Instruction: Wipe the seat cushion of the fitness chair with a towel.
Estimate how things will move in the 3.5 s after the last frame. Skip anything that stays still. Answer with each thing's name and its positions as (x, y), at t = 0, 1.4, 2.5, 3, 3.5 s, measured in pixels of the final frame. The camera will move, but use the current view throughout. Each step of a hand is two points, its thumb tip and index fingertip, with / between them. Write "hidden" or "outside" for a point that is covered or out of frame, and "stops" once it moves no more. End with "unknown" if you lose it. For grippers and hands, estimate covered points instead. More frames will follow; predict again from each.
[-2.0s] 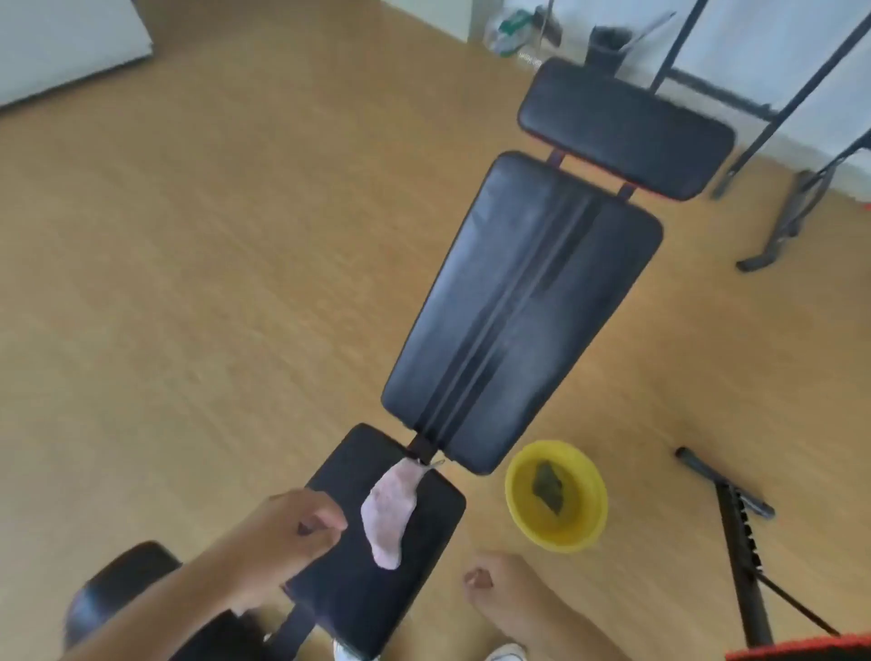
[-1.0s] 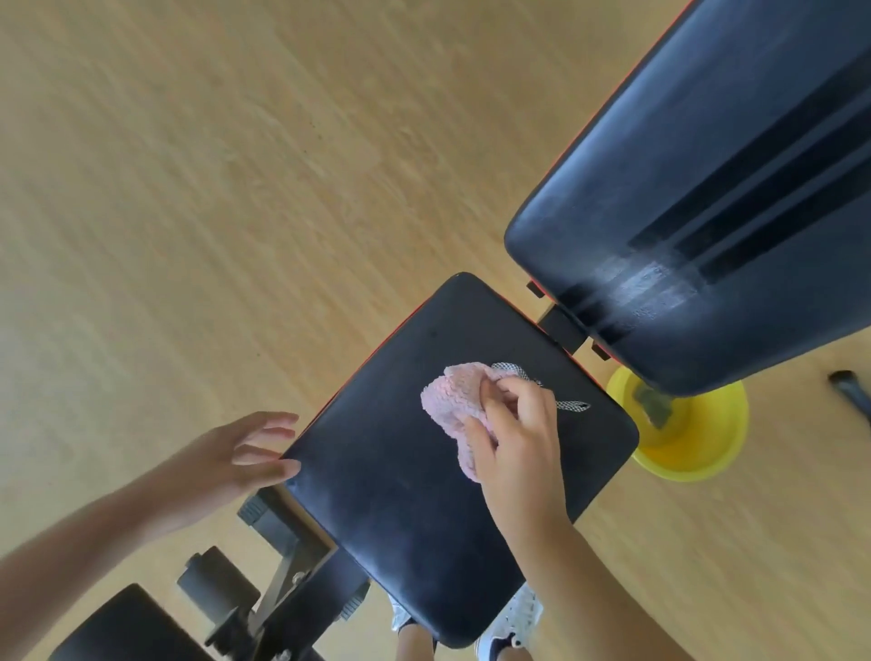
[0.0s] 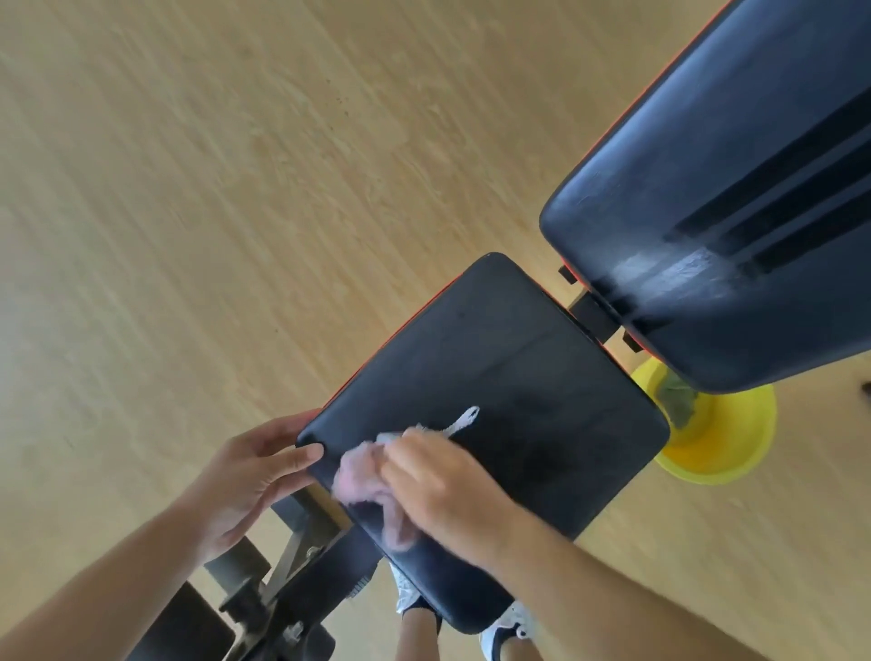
pink towel: (370, 484) (610, 443) (325, 416) (447, 305) (481, 282)
left hand: (319, 454)/(330, 422) (320, 438)/(332, 421) (286, 468)/(320, 440) (339, 479)/(317, 430) (336, 482)/(325, 423)
right hand: (415, 440)/(401, 450) (617, 439)/(613, 444) (363, 375)/(368, 376) (456, 294)/(477, 281) (481, 277)/(512, 260)

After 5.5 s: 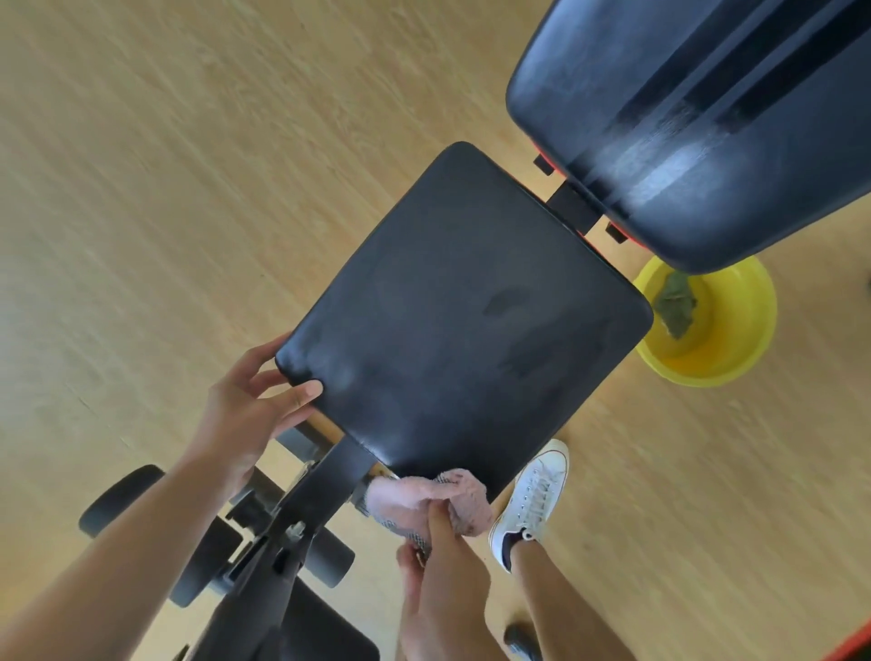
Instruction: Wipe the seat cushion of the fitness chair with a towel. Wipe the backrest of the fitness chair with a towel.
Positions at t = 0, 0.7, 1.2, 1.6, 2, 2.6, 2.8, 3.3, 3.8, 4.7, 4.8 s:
pink towel: (426, 502) (551, 413) (558, 335) (569, 255) (551, 339) outside outside outside outside outside outside
left hand: (317, 388)/(301, 341) (315, 386)/(299, 338) (317, 385)/(300, 339) (318, 387)/(304, 341) (218, 303)/(245, 250) outside outside outside outside outside outside
right hand: (433, 500)/(435, 482) (561, 401)/(556, 439) (588, 305)/(589, 332) (584, 255)/(597, 264) (582, 343)/(574, 353) outside outside outside outside outside outside

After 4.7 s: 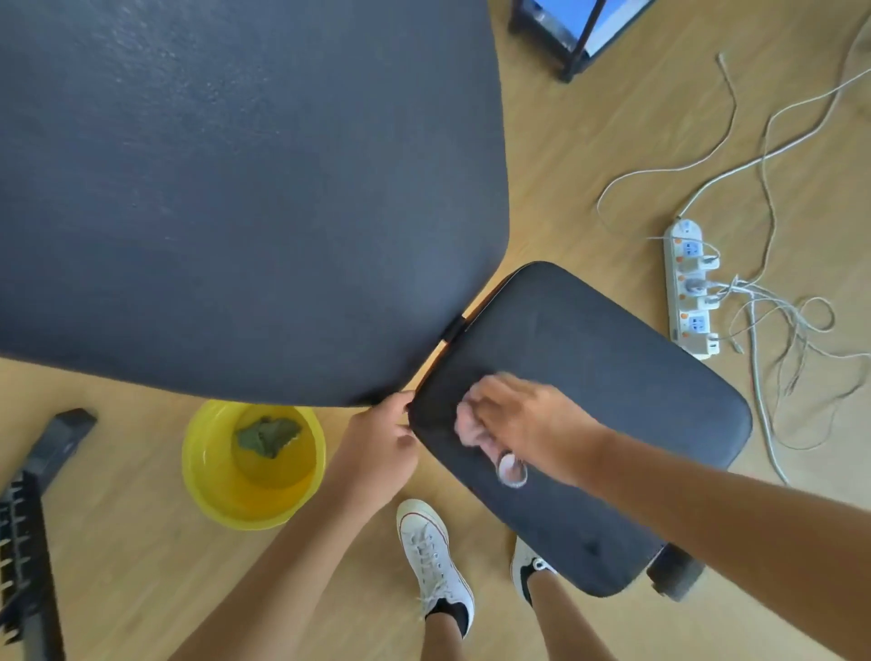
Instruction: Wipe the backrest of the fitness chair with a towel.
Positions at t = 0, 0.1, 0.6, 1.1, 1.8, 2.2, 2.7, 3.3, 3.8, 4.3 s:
pink towel: (478, 431) (552, 324) (645, 414) (615, 516) (632, 531) (633, 517) (582, 355) (681, 382) (704, 405) (599, 571)
left hand: (397, 429)/(409, 386) (416, 420)/(411, 382) (435, 406)/(409, 394) (433, 409)/(396, 415) (428, 412)/(409, 413) (428, 411)/(405, 416) (426, 415)/(405, 405) (427, 410)/(405, 408) (425, 410)/(403, 405) (431, 408)/(406, 412)
right hand: (509, 436)/(491, 422) (571, 311)/(568, 315) (672, 413)/(668, 424) (646, 503)/(646, 511) (654, 499)/(645, 507) (653, 496)/(652, 504) (596, 337)/(585, 336) (694, 353)/(696, 367) (736, 385)/(730, 401) (633, 581)/(626, 602)

